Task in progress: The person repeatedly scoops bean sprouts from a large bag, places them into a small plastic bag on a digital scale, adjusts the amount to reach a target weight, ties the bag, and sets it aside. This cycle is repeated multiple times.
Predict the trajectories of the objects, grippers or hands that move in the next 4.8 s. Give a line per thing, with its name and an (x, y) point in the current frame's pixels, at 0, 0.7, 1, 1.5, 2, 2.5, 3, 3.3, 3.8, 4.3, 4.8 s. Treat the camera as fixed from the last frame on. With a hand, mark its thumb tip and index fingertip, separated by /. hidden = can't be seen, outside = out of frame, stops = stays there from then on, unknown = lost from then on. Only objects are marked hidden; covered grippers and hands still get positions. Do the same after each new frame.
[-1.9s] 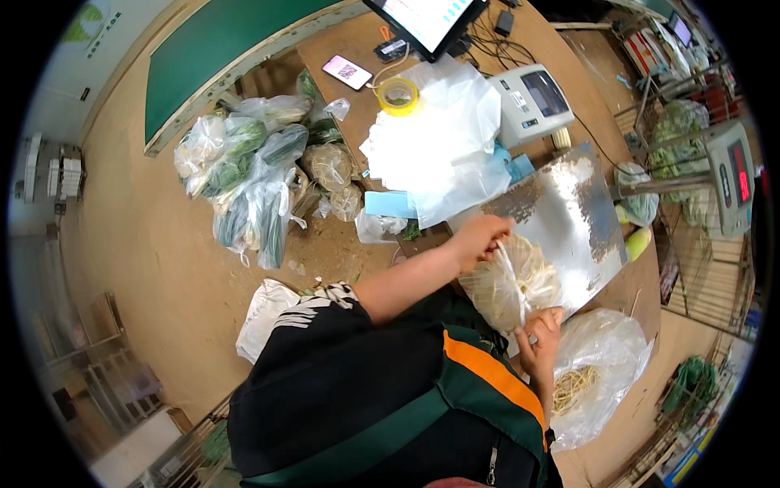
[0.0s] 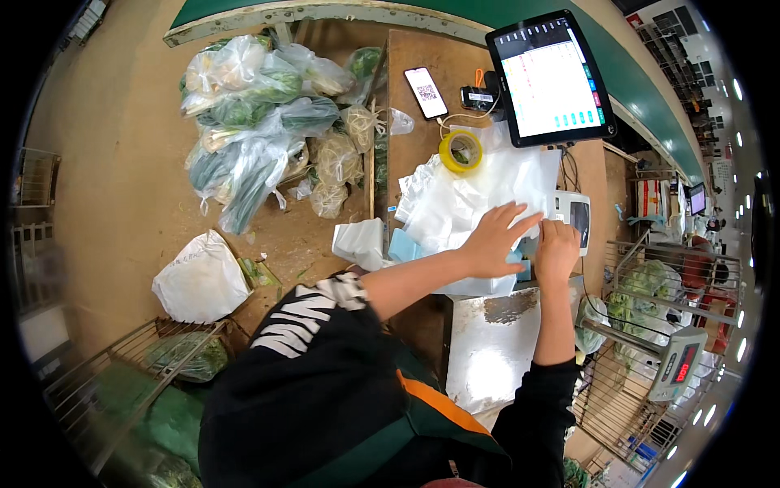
small clear plastic bag: (512, 207) (519, 318) (514, 334) (509, 309) (488, 344) (511, 350) stops
large clear bag of sprouts: (503, 458) (503, 458) (503, 458) (503, 458) (503, 458) (491, 451) (488, 443) (492, 436) (487, 451) stops
large bunch of sprouts: hidden hidden hidden hidden hidden hidden hidden (486, 402) (525, 456) (527, 477) (516, 463)
left hand: (519, 246)/(525, 223) (520, 352)/(526, 338) (527, 388)/(523, 368) (513, 299)/(517, 298) (520, 320)/(535, 319) (447, 436)/(467, 447) (455, 452)/(455, 453) (504, 437)/(523, 432) (515, 470)/(546, 460) (506, 484)/(553, 480) (493, 468)/(515, 455)
right hand: (544, 226)/(546, 225) (548, 380)/(563, 375) (522, 400)/(548, 396) (516, 441)/(523, 443) (498, 445)/(516, 445) (449, 430)/(471, 420) (477, 423)/(488, 416) (481, 411)/(496, 407) (508, 458)/(521, 451) (511, 478)/(531, 472) (516, 476)/(531, 463)

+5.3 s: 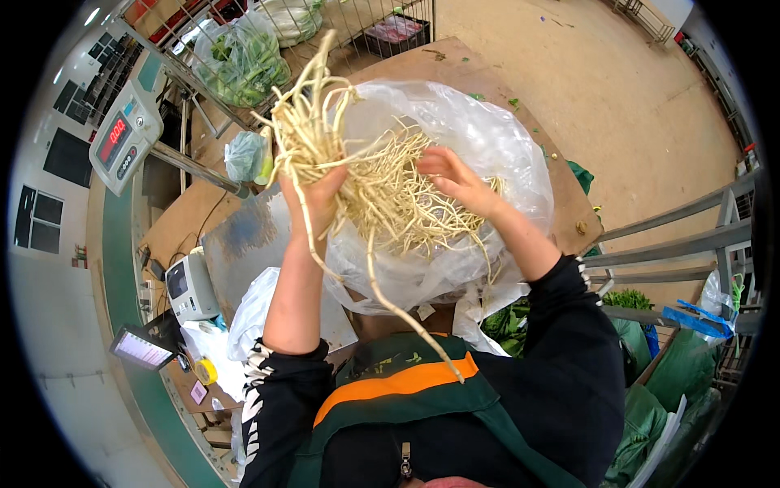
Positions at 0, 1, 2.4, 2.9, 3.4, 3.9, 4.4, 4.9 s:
small clear plastic bag: (255, 311) (255, 311) (255, 311) (255, 311) (255, 311) (255, 311) (274, 294) (268, 284)
large bunch of sprouts: (319, 146) (299, 105) (233, 42) (98, 88) (249, 212) (346, 263) (298, 297) (294, 312)
left hand: (344, 166)/(333, 143) (314, 125)/(304, 88) (154, 20)/(167, 18) unknown
right hand: (435, 196)/(430, 153) (400, 169)/(402, 138) (409, 158)/(416, 155) (456, 200)/(461, 194) (381, 266)/(289, 202) (317, 253)/(318, 236) (260, 316)/(254, 305) (273, 336)/(264, 329)

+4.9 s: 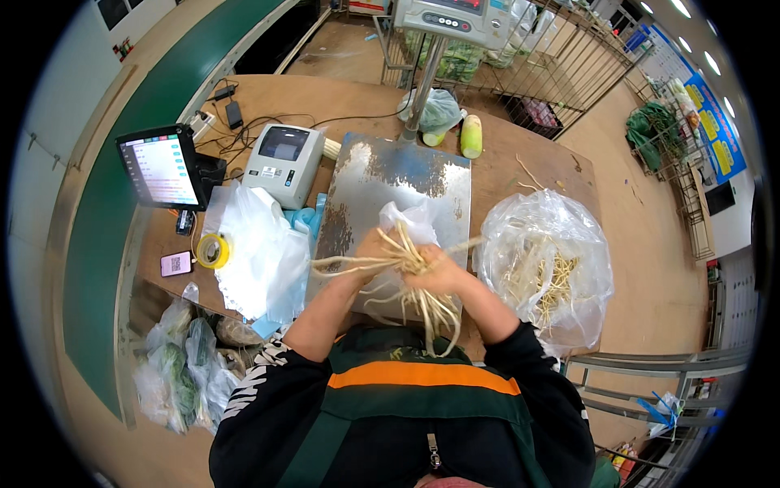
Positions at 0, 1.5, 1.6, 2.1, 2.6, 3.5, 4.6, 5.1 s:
small clear plastic bag: (406, 227) (405, 220) (417, 218) (402, 209) (381, 181) (370, 186) (393, 204) (401, 210)
large bunch of sprouts: (417, 268) (433, 244) (431, 232) (407, 211) (386, 168) (367, 176) (393, 202) (408, 208)
left hand: (394, 227)/(400, 232) (373, 267)/(371, 248) (380, 271)/(380, 260) (327, 212)/(337, 196) (322, 175)/(324, 153) (405, 253)/(402, 258) (324, 238)/(318, 226) (342, 205)/(334, 187)
right hand: (410, 279)/(400, 267) (444, 201)/(433, 199) (449, 200)/(440, 196) (420, 186)/(424, 190) (447, 156)/(446, 148) (431, 258)/(431, 258) (399, 181)/(397, 195) (400, 228)/(401, 223)

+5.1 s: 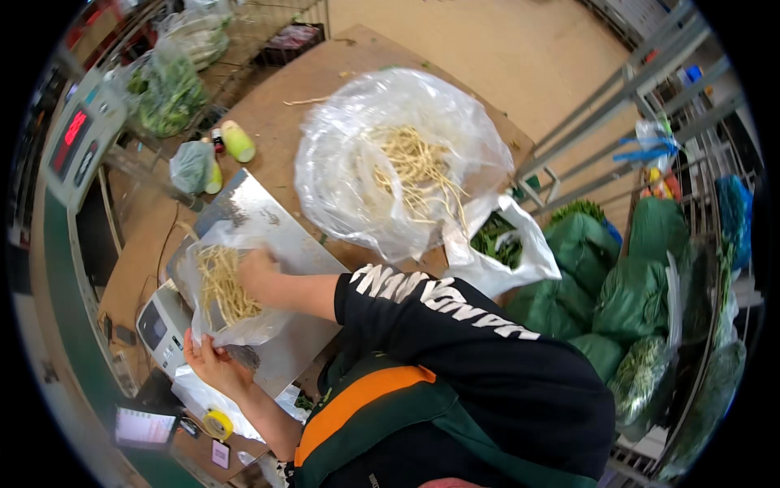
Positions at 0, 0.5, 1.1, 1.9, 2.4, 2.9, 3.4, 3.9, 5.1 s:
small clear plastic bag: (232, 287) (233, 290) (233, 290) (233, 290) (233, 290) (233, 290) (233, 290) (233, 290) (240, 311)
large clear bag of sprouts: (402, 165) (401, 163) (382, 169) (393, 160) (404, 152) stops
small handful of sprouts: hidden hidden hidden (438, 146) (435, 149) (375, 156) (381, 209) (302, 257) (239, 314)
left hand: (201, 338)/(187, 332) (194, 358)/(180, 352) (392, 266)/(396, 247) (402, 250)/(397, 235) (457, 176)/(422, 108) (351, 122)/(356, 125) (400, 231)/(387, 220) (304, 263)/(293, 249) (226, 308)/(220, 301)
right hand: (257, 284)/(257, 277) (445, 185)/(456, 177) (431, 200)/(438, 190) (459, 145)/(465, 142) (464, 136)/(457, 133) (396, 162)/(370, 133) (380, 212)/(365, 187) (295, 229)/(270, 223) (267, 325)/(248, 312)

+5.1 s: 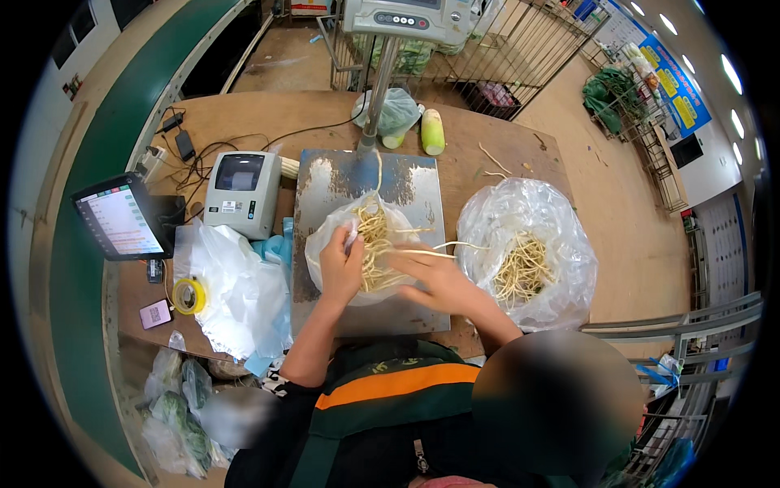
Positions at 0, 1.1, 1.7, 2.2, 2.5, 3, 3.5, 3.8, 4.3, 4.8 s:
small clear plastic bag: (363, 250) (357, 248) (361, 248) (373, 252) (382, 259) (380, 259) (380, 259) (380, 259) (380, 257) (360, 259)
left hand: (360, 237)/(356, 227) (388, 240)/(380, 225) (379, 256)/(367, 235) (357, 256)/(358, 250) (361, 255)/(361, 239) (327, 275)/(309, 260) (348, 267)/(338, 255) (373, 202)/(361, 181) (385, 251)/(386, 244) (388, 260)/(384, 255)
right hand: (398, 285)/(394, 262) (381, 272)/(369, 257) (356, 243)/(356, 216) (434, 249)/(439, 250) (442, 243)/(449, 230) (459, 237)/(463, 217) (437, 300)/(423, 296) (423, 301)/(422, 297) (401, 251)/(398, 251) (522, 151)/(523, 146)

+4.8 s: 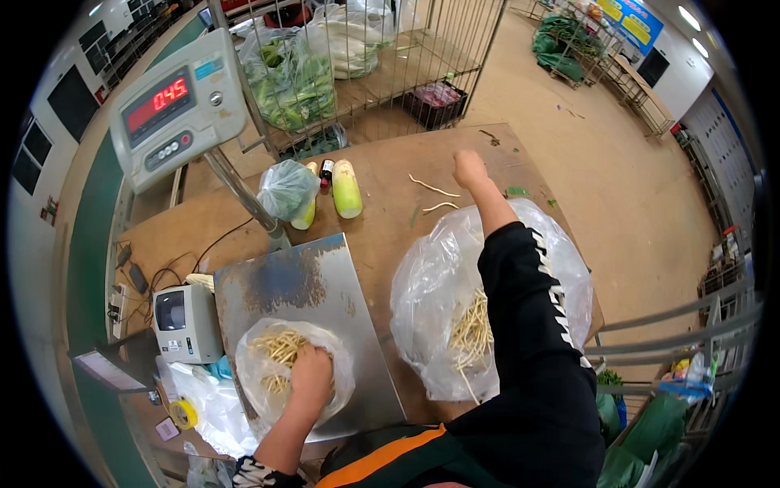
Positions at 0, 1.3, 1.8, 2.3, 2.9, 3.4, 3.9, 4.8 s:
few loose sprout strands: hidden (504, 324) (358, 396) hidden hidden hidden hidden hidden
left hand: (323, 361)/(319, 355) (240, 383)/(242, 384) (244, 389)/(234, 364) (234, 416)/(216, 404) (264, 406)/(217, 397) (242, 418)/(220, 407) (241, 420)/(227, 413) (234, 384)/(235, 380)
right hand: (454, 168)/(455, 161) (516, 307)/(512, 313) (319, 399)/(316, 384) (329, 357)/(342, 335) (343, 337)/(353, 325) (477, 351)/(489, 341) (461, 333)/(473, 330) (320, 393)/(314, 391)

